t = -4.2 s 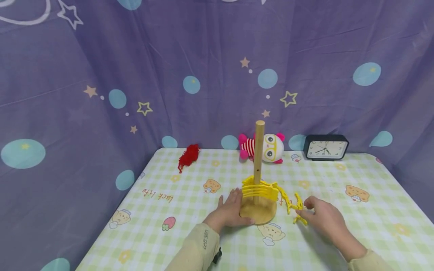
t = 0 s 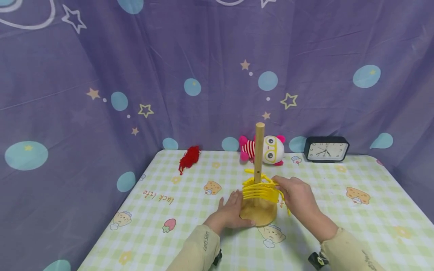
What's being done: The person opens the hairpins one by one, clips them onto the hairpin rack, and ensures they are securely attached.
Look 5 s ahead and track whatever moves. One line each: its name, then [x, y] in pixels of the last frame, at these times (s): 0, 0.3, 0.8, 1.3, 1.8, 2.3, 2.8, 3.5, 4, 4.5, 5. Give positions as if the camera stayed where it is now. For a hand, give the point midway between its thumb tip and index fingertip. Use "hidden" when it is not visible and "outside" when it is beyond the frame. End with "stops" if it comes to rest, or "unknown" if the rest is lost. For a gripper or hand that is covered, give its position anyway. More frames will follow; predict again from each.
yellow plastic hair clip: [281, 196] [281, 196] [281, 196] [281, 196] [285, 199] [285, 199] [286, 198] [297, 183] [300, 174] [281, 177] [264, 176]
right hand: [269, 184] [268, 186] [274, 182] [286, 192] [284, 206] [284, 213] [288, 208] [304, 188] [309, 179] [292, 181] [273, 179]

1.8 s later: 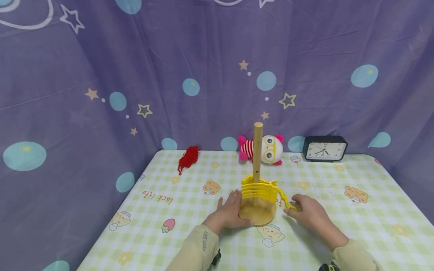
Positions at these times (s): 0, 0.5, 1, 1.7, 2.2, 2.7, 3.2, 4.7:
yellow plastic hair clip: [284, 198] [284, 198] [285, 197] [295, 182] [298, 174] [280, 176] [263, 176] [260, 179]
right hand: [283, 205] [283, 212] [286, 207] [303, 188] [308, 179] [290, 180] [272, 179] [298, 194]

